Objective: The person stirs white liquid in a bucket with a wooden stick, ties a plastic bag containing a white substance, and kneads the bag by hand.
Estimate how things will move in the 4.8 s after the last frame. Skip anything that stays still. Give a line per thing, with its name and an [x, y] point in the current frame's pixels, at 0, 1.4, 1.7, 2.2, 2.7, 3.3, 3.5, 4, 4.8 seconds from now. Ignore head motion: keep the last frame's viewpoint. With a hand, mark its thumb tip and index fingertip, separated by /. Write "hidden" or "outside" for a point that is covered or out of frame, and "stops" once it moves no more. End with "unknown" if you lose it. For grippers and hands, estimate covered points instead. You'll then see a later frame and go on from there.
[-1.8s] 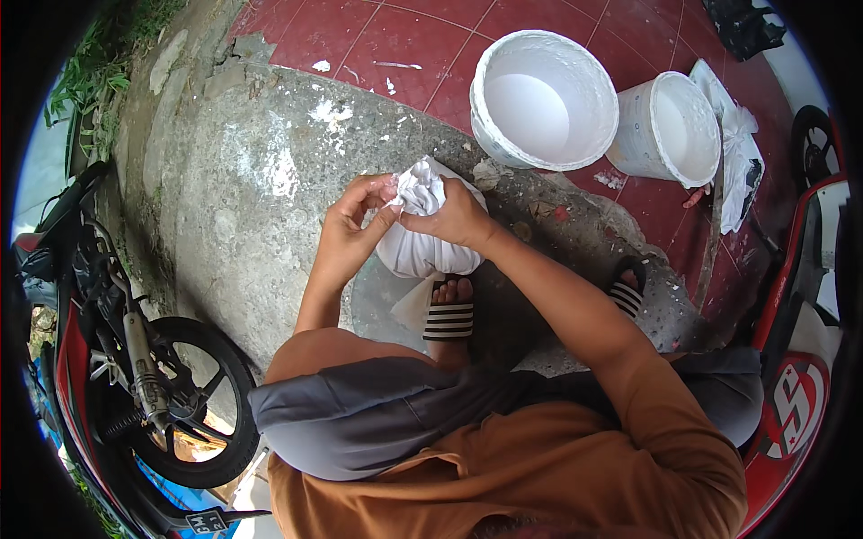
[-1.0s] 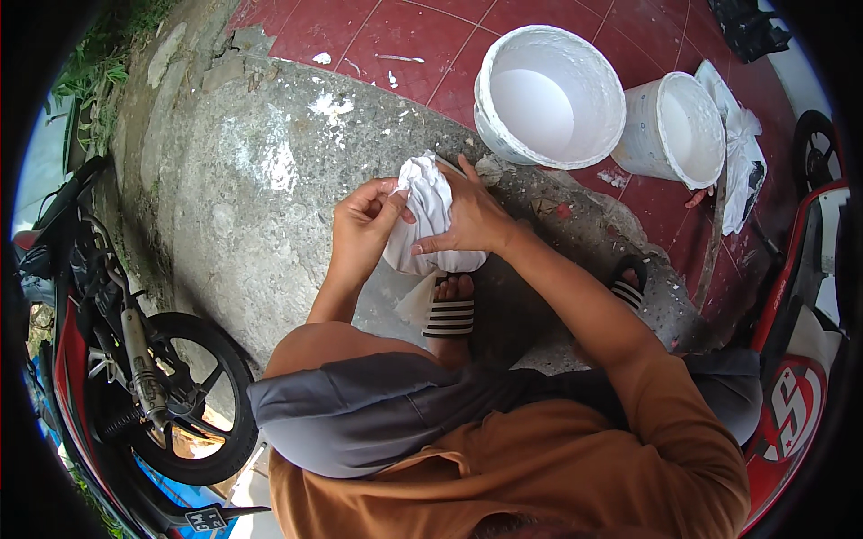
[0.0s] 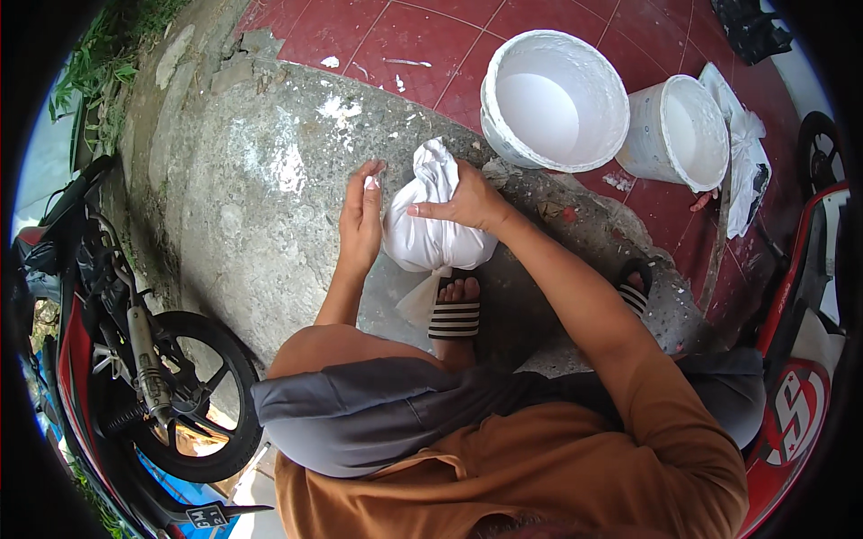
white filled plastic bag: [437, 225] [444, 224] [445, 231] [446, 232] [450, 229] [443, 221] [437, 225] [408, 204] [428, 190]
left hand: [372, 180]/[374, 164] [404, 184]/[391, 174] [411, 185]/[393, 173] [423, 192]/[402, 167] [426, 192]/[403, 164] [393, 185]/[390, 177] [382, 185]/[388, 174] [330, 155]/[403, 153] [355, 119]/[426, 124]
right hand: [413, 212]/[423, 172] [423, 216]/[451, 165] [411, 225]/[439, 166] [413, 204]/[440, 177] [419, 206]/[436, 168] [436, 174]/[439, 162] [427, 189]/[426, 177] [462, 106]/[447, 103] [514, 83]/[488, 105]

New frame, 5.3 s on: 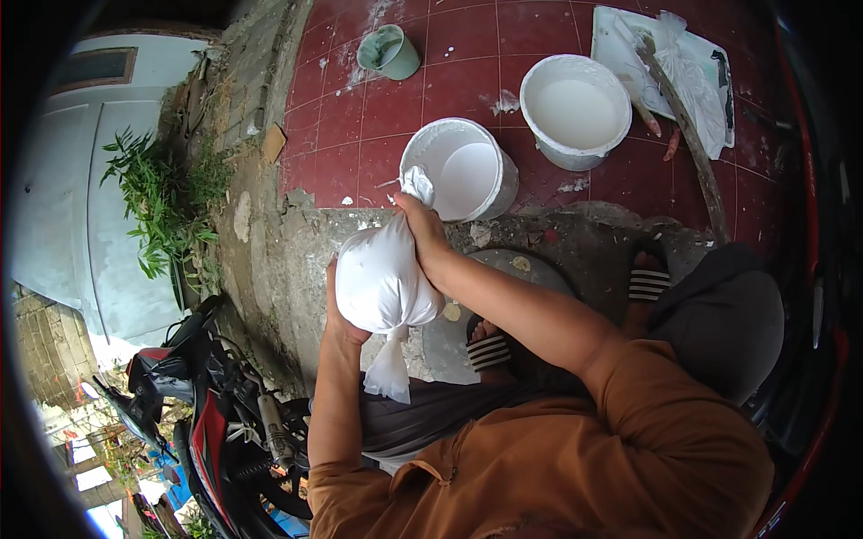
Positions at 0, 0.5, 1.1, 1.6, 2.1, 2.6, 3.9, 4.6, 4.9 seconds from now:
white filled plastic bag: [387, 276] [384, 269] [387, 264] [392, 263] [395, 260] [395, 257] stops
right hand: [401, 191]/[398, 214] [361, 200]/[365, 214] [376, 207]/[380, 203] [387, 200]/[379, 200] [397, 185]/[387, 197] [397, 185]/[384, 184] [421, 171]/[394, 189] [426, 174]/[403, 190] [424, 178]/[401, 191]

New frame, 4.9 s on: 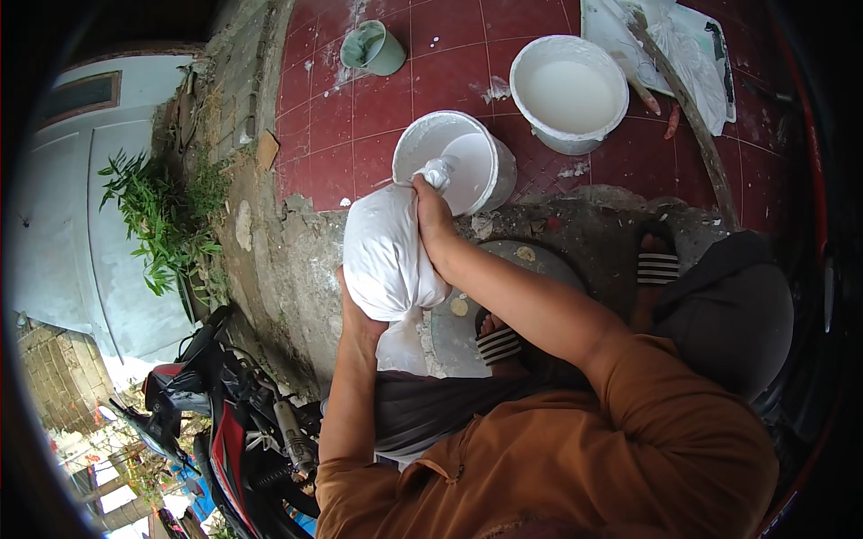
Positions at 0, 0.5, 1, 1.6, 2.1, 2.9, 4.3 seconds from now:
right hand: [418, 175]/[396, 190] [424, 167]/[405, 186] [423, 171]/[406, 183] [409, 175]/[396, 185] [421, 172]/[404, 189] [429, 157]/[416, 164] [424, 166]/[407, 176]

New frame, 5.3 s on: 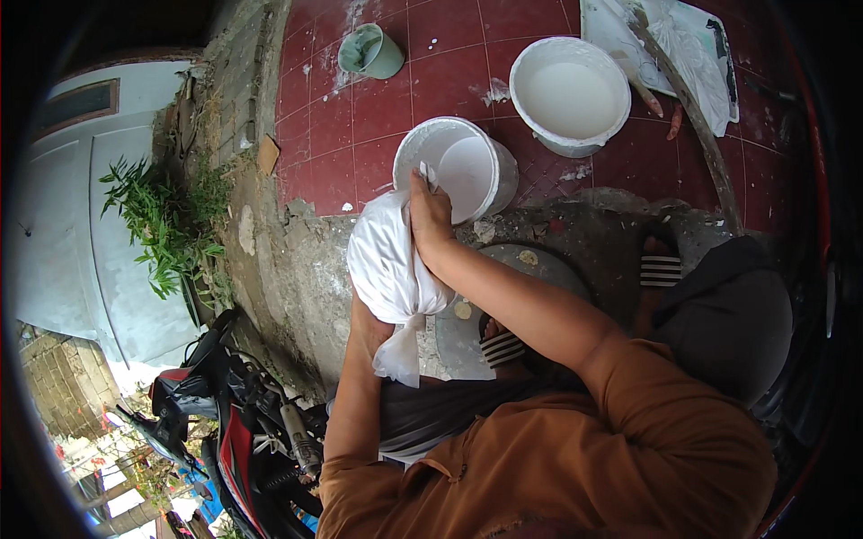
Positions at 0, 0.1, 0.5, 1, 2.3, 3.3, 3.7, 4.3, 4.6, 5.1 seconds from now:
white filled plastic bag: [394, 261] [394, 261] [395, 262] [396, 259] [390, 262] [376, 233] [375, 236] [388, 216] [393, 210] [390, 198]
right hand: [419, 168]/[411, 172] [421, 168]/[412, 175] [419, 171]/[409, 190] [428, 170]/[412, 187] [420, 176]/[406, 193] [433, 166]/[407, 180] [415, 168]/[399, 182] [407, 171]/[394, 179] [390, 173]/[384, 179] [380, 181]/[383, 176]

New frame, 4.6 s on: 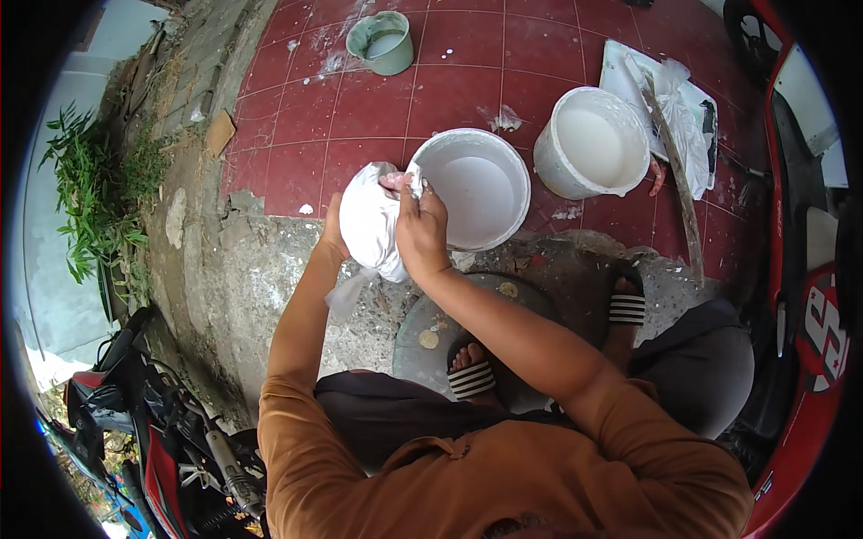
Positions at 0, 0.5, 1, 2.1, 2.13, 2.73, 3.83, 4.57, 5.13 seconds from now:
white filled plastic bag: [374, 222] [370, 209] [372, 214] [361, 221] [361, 216] [377, 188] [362, 199] [364, 196] [374, 193]
thin white tie string: hidden hidden hidden hidden hidden hidden hidden [649, 117] [662, 75]
left hand: [339, 193]/[373, 186] [346, 187]/[376, 184] [346, 194]/[350, 194] [338, 190]/[346, 195] [333, 187]/[342, 192] [346, 153]/[357, 156] [316, 176]/[326, 180] [318, 185]/[323, 201] [336, 171]/[336, 174]
right hand: [403, 179]/[388, 185] [378, 186]/[380, 181] [375, 193]/[376, 188] [421, 78]/[432, 63] [445, 65]/[455, 51] [597, 56]/[592, 52] [678, 123]/[670, 104] [640, 124]/[643, 124] [658, 78]/[662, 71]

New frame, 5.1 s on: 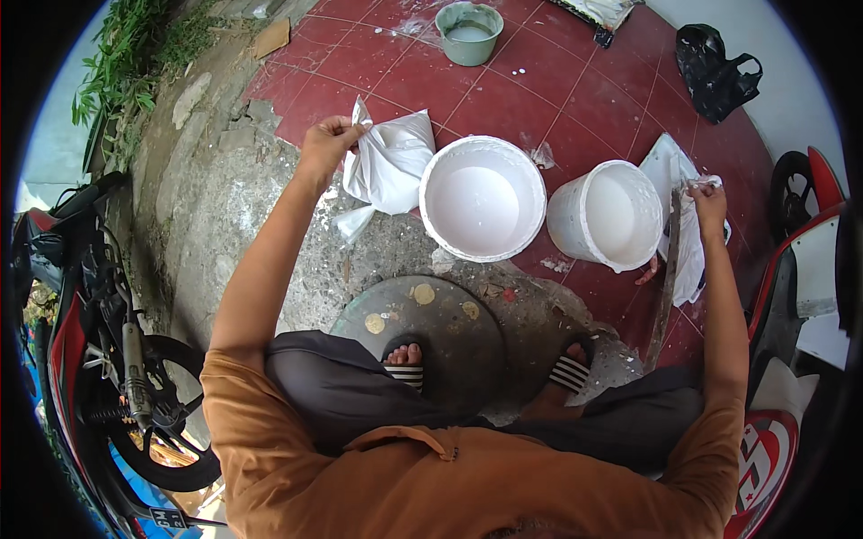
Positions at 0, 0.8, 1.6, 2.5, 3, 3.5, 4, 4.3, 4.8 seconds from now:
white filled plastic bag: [388, 164] [373, 167] [375, 166] [374, 165] [370, 170] stops
thin white tie string: [694, 185] [392, 109] [395, 112] [407, 114] [353, 150] [381, 124] [367, 112] [360, 105] [347, 94]
left hand: [364, 126]/[361, 129] [365, 128]/[373, 117] [365, 131]/[373, 129] [360, 122]/[363, 115] [364, 118]/[363, 124] [363, 132]/[364, 133] [363, 140]/[376, 128] [362, 149]/[370, 138] [364, 151]/[372, 139]
right hand: [689, 185]/[696, 181] [402, 93]/[406, 87] [401, 99]/[410, 91] [432, 100]/[442, 95] [333, 177]/[340, 160] [388, 120]/[396, 107] [349, 88]/[346, 115] [325, 95]/[326, 125] [318, 83]/[313, 115]

